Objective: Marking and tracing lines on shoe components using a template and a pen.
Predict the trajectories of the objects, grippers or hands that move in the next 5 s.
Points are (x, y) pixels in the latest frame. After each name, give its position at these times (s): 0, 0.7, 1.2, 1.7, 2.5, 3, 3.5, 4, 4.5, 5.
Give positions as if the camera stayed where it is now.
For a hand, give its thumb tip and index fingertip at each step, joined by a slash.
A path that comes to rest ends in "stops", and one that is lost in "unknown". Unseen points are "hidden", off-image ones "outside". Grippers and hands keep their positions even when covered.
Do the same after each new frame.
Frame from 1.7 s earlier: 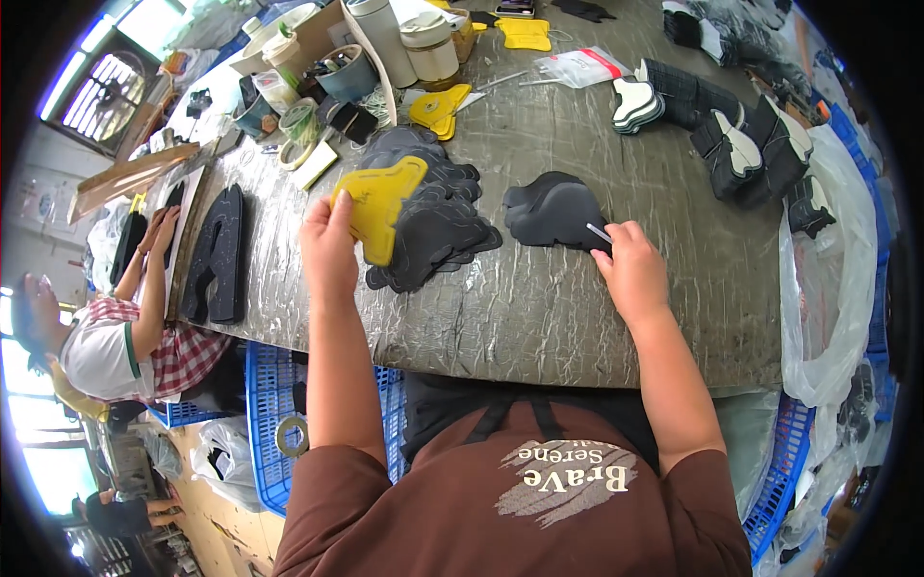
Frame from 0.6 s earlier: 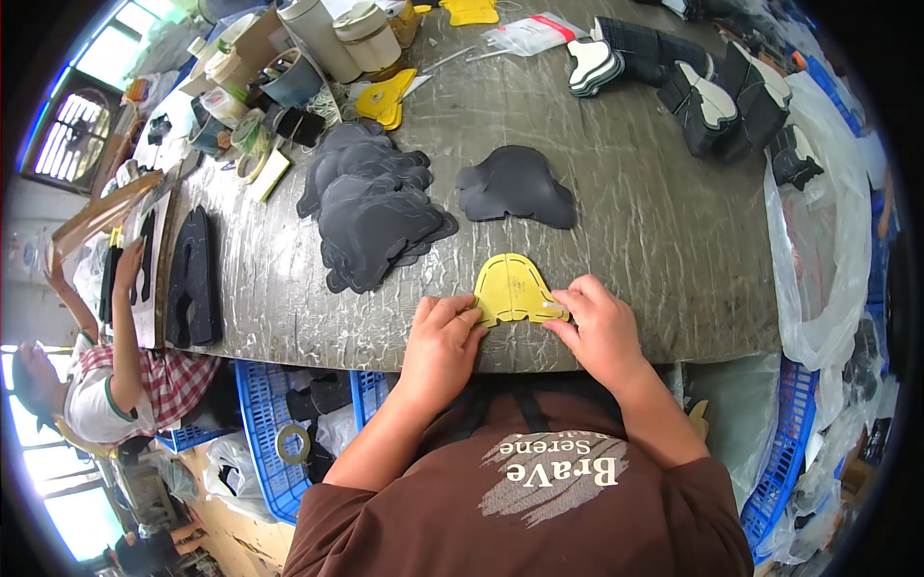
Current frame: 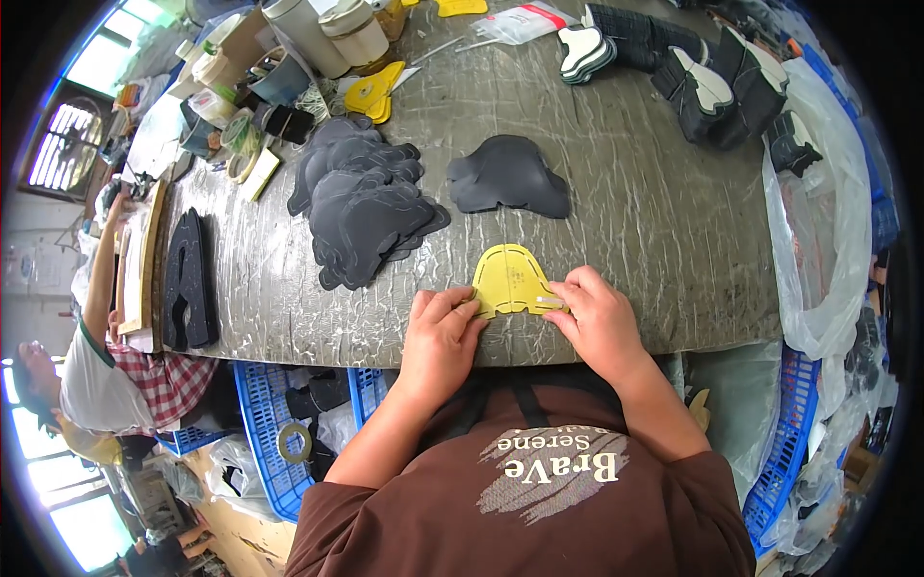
thin white marking pen: (549, 300) (548, 302) (557, 284) (502, 278) (510, 251) (533, 226) (540, 228) (562, 239) (569, 256) (593, 289)
left hand: (477, 323)/(476, 304) (479, 326)/(484, 306) (537, 362)/(518, 306) (546, 368)/(513, 313) (549, 368)/(514, 309) unknown
right hand: (548, 320)/(553, 292) (547, 318)/(553, 291) (547, 296)/(555, 280) (490, 287)/(493, 283) (498, 259)/(505, 254) (514, 234)/(524, 233) (524, 233)/(534, 231) (547, 242)/(554, 240) (556, 256)/(560, 256) (576, 289)/(581, 290)

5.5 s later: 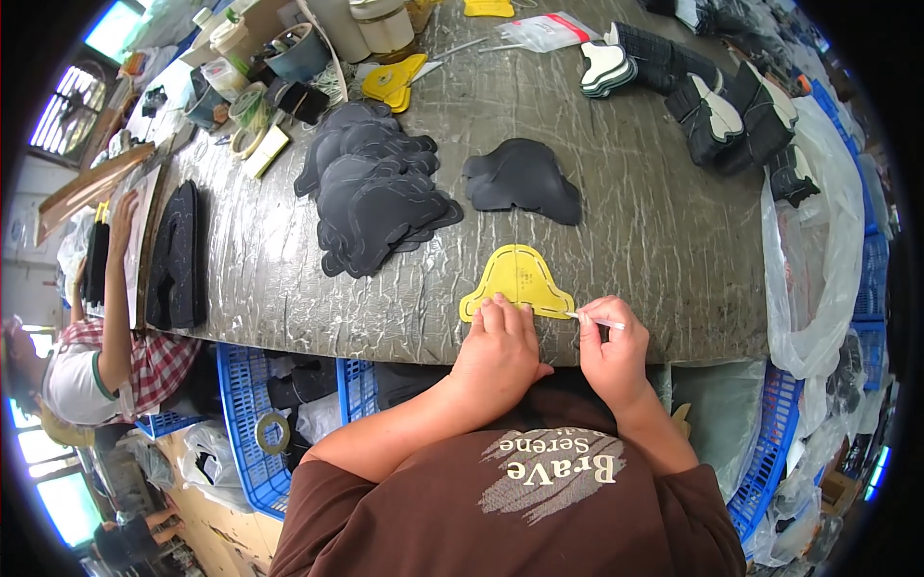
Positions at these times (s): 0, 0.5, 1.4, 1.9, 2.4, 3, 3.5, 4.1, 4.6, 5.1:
yellow slotted template: (517, 278) (527, 285) (530, 275) (526, 278) (526, 278) (524, 280) (526, 284) (525, 285) (522, 287) (323, 192)
thin white marking pen: (598, 320) (598, 313) (506, 315) (544, 298) (556, 296) (563, 298) (595, 305) (592, 309) (578, 207) (561, 205)
left hand: (540, 371)/(521, 306) (506, 293)/(499, 280) (504, 291)/(500, 277) (505, 293)/(501, 278) (504, 293)/(497, 280) (506, 295)/(497, 279) (506, 295)/(497, 278) (507, 295)/(495, 281) (495, 289)/(486, 248) (300, 200)/(304, 205)
right hand: (582, 317)/(591, 319) (581, 312)/(588, 313) (492, 321)/(504, 317) (525, 301)/(539, 302) (534, 299)/(545, 298) (545, 300)/(554, 302) (580, 303)/(589, 309) (575, 306)/(584, 311) (573, 220)/(576, 208) (553, 228)/(566, 208)

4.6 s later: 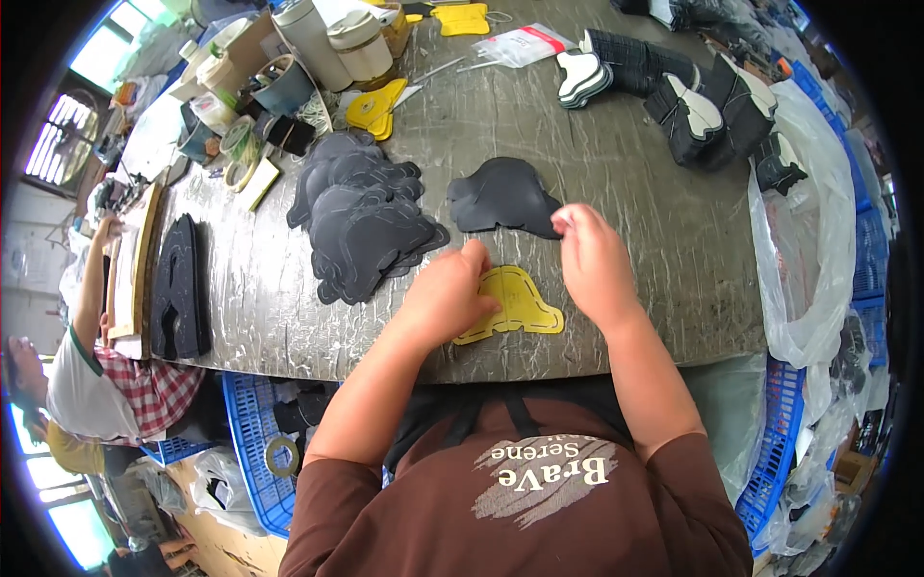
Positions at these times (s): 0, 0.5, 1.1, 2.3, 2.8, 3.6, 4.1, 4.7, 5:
yellow slotted template: (513, 303) (315, 222) (281, 274) (502, 297) (503, 297) (502, 295) (492, 296) stops
thin white marking pen: (562, 221) (547, 219) (558, 222) (542, 312) (543, 314) (542, 317) (525, 279) (492, 291) (500, 273)
left hand: (486, 306)/(475, 267) (294, 231)/(298, 236) (259, 287)/(268, 286) (467, 344)/(463, 321) (470, 340)/(470, 324) (513, 365)/(508, 321) (531, 379)/(504, 327) stops
right hand: (558, 233)/(560, 222) (541, 242)/(552, 221) (552, 240)/(562, 226) (537, 337)/(544, 305) (537, 335)/(542, 306) (538, 332)/(544, 306) (504, 287)/(514, 283) (479, 300)/(488, 294) (487, 280)/(496, 274)

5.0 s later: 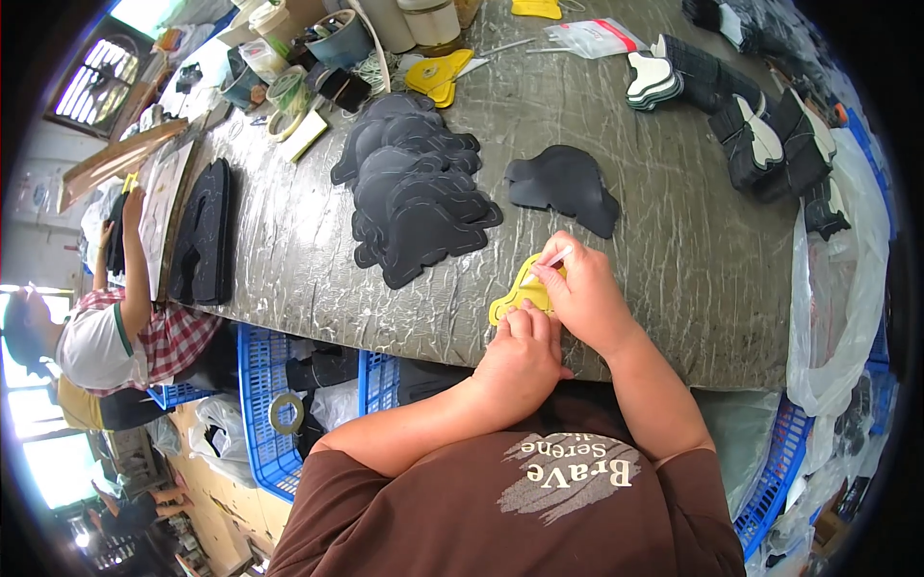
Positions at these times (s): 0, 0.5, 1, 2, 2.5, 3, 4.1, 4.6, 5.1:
yellow slotted template: (530, 288) (540, 287) (545, 286) (543, 287) (547, 287) (545, 286) (556, 293) (558, 288) (560, 285)
thin white marking pen: (549, 264) (564, 249) (580, 248) (579, 250) (596, 255) (611, 297) (620, 334) (563, 334) (530, 325)
left hand: (559, 374)/(537, 319) (560, 374)/(549, 315) (561, 375)/(548, 316) (558, 376)/(547, 317) (557, 375)/(548, 316) (557, 376)/(546, 316) (527, 311)/(524, 297) (533, 309)/(528, 286) (535, 303)/(528, 287)
right hand: (534, 268)/(545, 264) (550, 247)/(561, 246) (569, 245)/(580, 246) (565, 250)/(577, 249) (582, 252)/(593, 254) (597, 294)/(605, 294) (607, 329)/(618, 333) (548, 335)/(562, 330) (518, 329)/(525, 323)

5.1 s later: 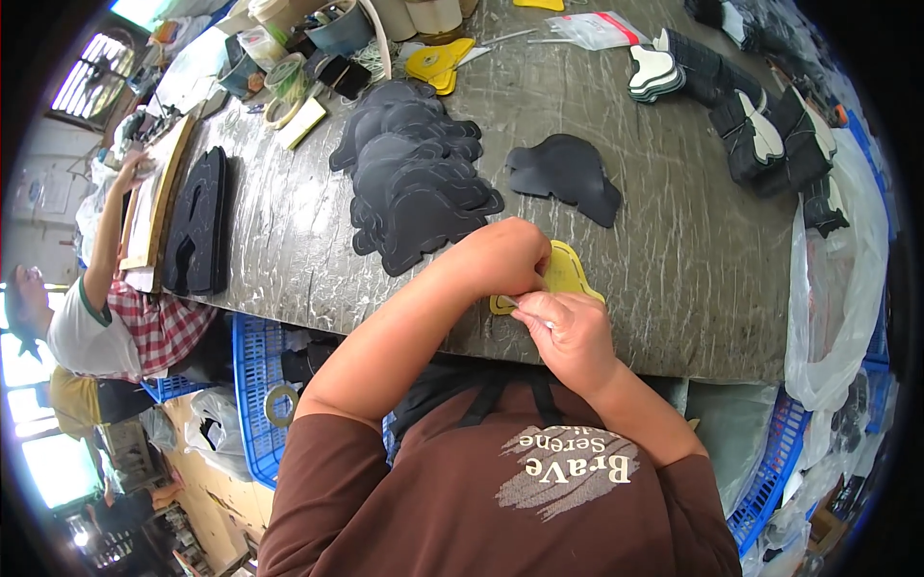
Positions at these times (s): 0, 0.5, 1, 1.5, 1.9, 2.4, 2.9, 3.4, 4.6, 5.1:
yellow slotted template: (560, 274) (558, 272) (556, 274) (555, 275) (555, 279) (556, 282) (552, 280) (433, 203) (545, 285) (547, 285)
thin white marking pen: (531, 313) (551, 305) (574, 298) (575, 300) (598, 307) (621, 318) (630, 265) hidden (591, 315) (593, 315)
black shoe heel piece: hidden hidden hidden hidden hidden hidden hidden (449, 236) (425, 204) (425, 204)
left hand: (535, 292)/(527, 276) (536, 292)/(528, 276) (537, 293)/(527, 276) (538, 292)/(526, 276) (537, 292)/(526, 277) (535, 292)/(524, 277) (531, 287)/(525, 243) (403, 203)/(394, 194) (509, 327)/(511, 296) (512, 324)/(513, 304)
right hand: (519, 317)/(526, 311) (538, 310)/(550, 310) (561, 299)/(573, 299) (565, 301)/(576, 301) (584, 304)/(593, 306) (611, 315)/(618, 318) (625, 267)/(625, 261) (589, 232)/(605, 211) (575, 332)/(587, 307) (577, 331)/(587, 305)

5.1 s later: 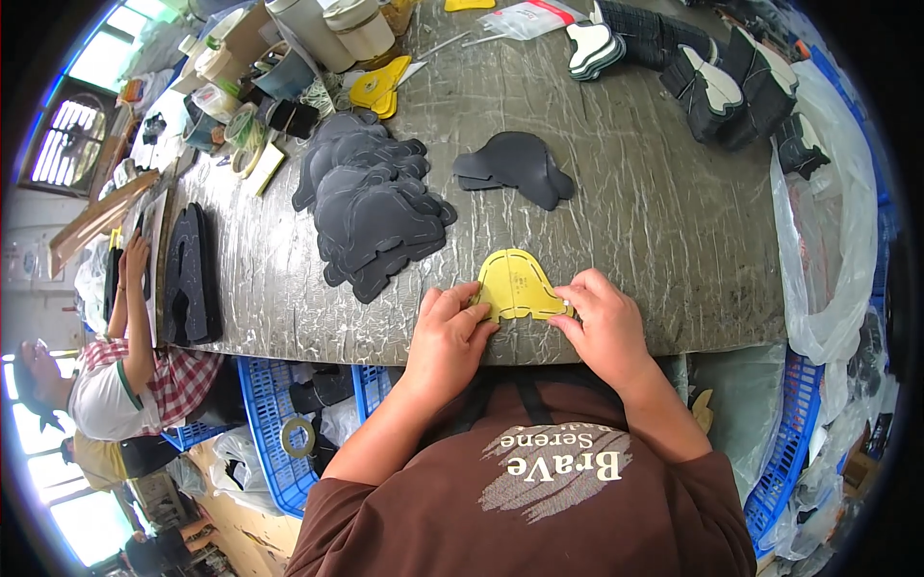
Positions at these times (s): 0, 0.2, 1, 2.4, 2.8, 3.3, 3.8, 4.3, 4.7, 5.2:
yellow slotted template: (515, 284) (516, 284) (515, 284) (488, 292) (482, 305) (480, 305) (493, 288) (509, 283) stops
thin white marking pen: (567, 306) (568, 306) (566, 305) (495, 286) (494, 288) (496, 285) (507, 261) (528, 234) (536, 230) (541, 232)
left hand: (488, 328)/(485, 308) (489, 328)/(485, 309) (490, 329)/(490, 309) (540, 372)/(515, 320) (540, 373)/(517, 325) (540, 372)/(516, 324) (540, 369)/(515, 314) (541, 368)/(524, 308) stops
right hand: (554, 324)/(560, 297) (553, 325)/(558, 298) (553, 323)/(559, 298) (490, 286)/(493, 280) (486, 293)/(490, 285) (486, 290)/(491, 285) (495, 268)/(504, 266) (507, 242)/(518, 238) (518, 238)/(527, 233) (525, 240)/(534, 237)

